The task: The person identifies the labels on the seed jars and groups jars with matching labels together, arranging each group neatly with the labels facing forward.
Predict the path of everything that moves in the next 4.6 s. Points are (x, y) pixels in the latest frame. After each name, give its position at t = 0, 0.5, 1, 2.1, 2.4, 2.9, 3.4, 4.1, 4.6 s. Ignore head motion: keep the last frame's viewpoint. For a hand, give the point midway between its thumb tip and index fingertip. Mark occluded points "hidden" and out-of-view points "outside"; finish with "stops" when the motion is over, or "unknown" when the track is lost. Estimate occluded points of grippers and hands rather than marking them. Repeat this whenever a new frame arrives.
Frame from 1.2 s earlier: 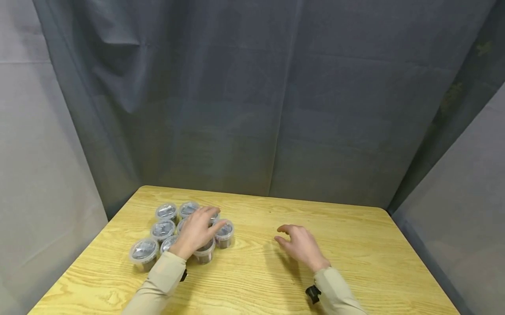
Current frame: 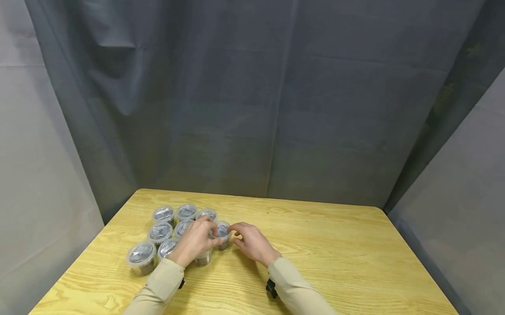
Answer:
clear seed jar with purple label: (222, 235) (225, 236) (241, 228) (263, 224) (265, 224) (269, 225) stops
left hand: (227, 238) (231, 240) (249, 227) (264, 224) (268, 225) (272, 225) stops
right hand: (237, 233) (238, 239) (255, 232) (281, 227) (282, 225) (286, 224) (287, 225) (288, 224) (291, 224)

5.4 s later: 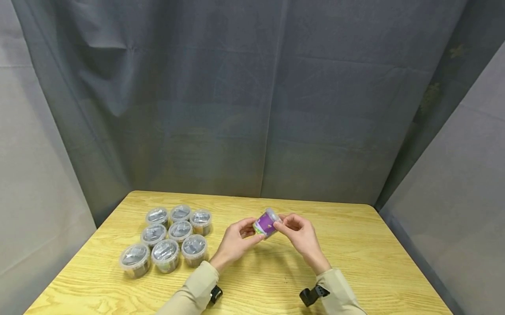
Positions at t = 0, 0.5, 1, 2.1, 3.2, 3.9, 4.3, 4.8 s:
clear seed jar with purple label: (267, 224) (268, 225) (268, 224) (267, 222) (272, 228) (277, 229) (283, 229) (291, 227)
left hand: (268, 225) (270, 226) (270, 225) (270, 226) (274, 216) (283, 226) (284, 221) (289, 222)
right hand: (285, 224) (286, 224) (287, 223) (285, 222) (288, 225) (288, 229) (294, 231) (300, 228)

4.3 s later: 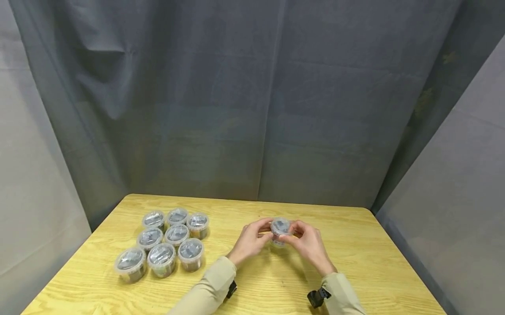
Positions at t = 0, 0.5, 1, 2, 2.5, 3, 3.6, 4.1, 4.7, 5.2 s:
clear seed jar with purple label: (280, 232) (288, 230) (294, 225) stops
left hand: (281, 224) (286, 225) (293, 224) (296, 224) (298, 225) (291, 223) (274, 221) (262, 220) (239, 223) (222, 233)
right hand: (291, 234) (297, 231) (304, 226) (304, 222) (305, 222) (307, 215) (295, 216) (281, 224) (264, 231) (252, 237)

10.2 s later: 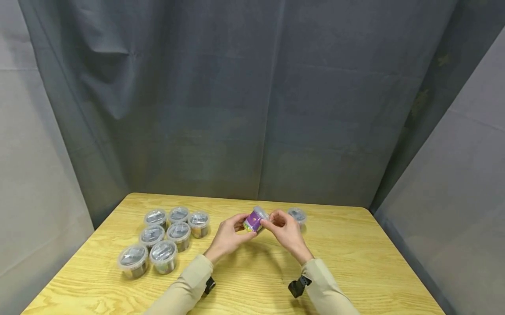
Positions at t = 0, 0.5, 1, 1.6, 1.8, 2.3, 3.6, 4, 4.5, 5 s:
clear seed jar with purple label: (256, 220) (257, 219) (257, 219) (259, 218) (262, 217) (263, 218) (261, 222) (264, 224) stops

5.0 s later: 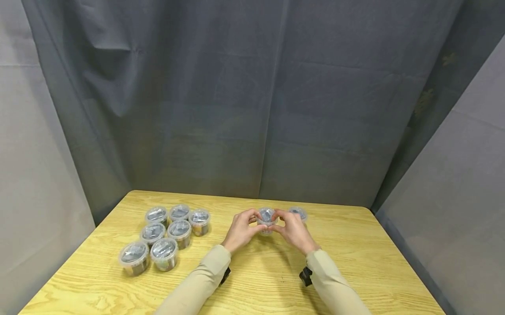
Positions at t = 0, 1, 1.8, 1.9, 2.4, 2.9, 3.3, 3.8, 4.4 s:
left hand: (271, 221) (273, 214) (273, 215) (272, 216) (272, 216) (271, 215) (271, 216) (265, 212) (253, 210)
right hand: (277, 223) (283, 217) (282, 217) (282, 217) (282, 217) (283, 217) (283, 217) (277, 213) (262, 215)

